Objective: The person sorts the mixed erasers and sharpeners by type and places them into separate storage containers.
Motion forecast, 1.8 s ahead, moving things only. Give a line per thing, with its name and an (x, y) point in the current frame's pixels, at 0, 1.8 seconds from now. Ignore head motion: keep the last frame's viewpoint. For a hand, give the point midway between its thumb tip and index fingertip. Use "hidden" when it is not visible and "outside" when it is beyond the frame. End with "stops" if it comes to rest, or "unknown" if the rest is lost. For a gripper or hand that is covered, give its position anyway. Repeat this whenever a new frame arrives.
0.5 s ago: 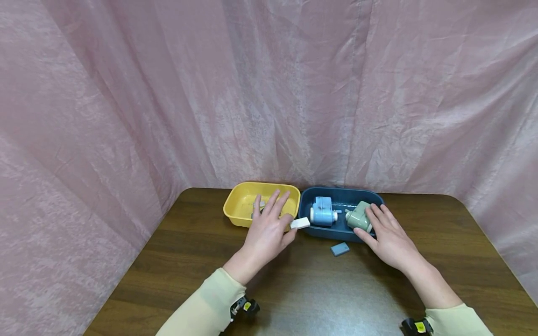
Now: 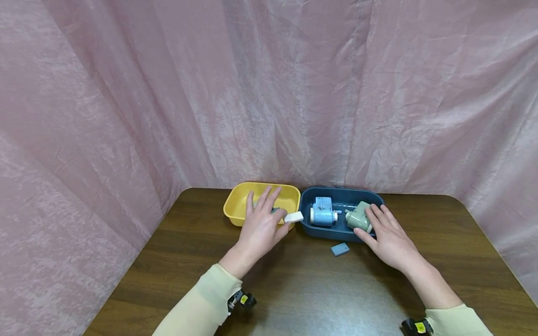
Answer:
white eraser: (293, 217) (274, 204)
left hand: (285, 219) (268, 206)

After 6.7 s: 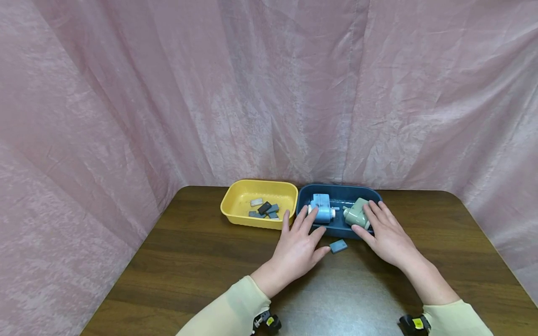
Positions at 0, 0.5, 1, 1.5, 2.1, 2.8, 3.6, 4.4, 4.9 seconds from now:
left hand: (324, 239) (330, 245) (331, 249) (331, 249) (332, 248) (330, 246) (327, 249) (324, 245) (320, 242)

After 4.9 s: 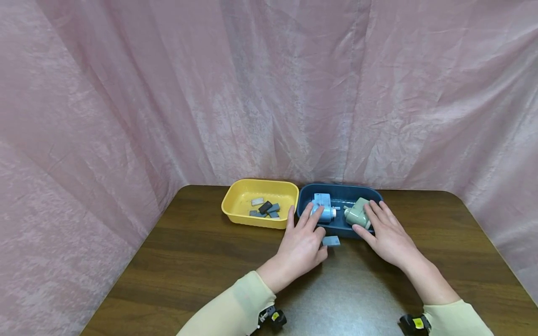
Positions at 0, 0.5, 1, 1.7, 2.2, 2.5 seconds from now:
blue eraser: (331, 241) (323, 234) (313, 227) (296, 217) (283, 209) (276, 205)
left hand: (320, 241) (313, 235) (303, 229) (287, 221) (274, 213) (268, 210)

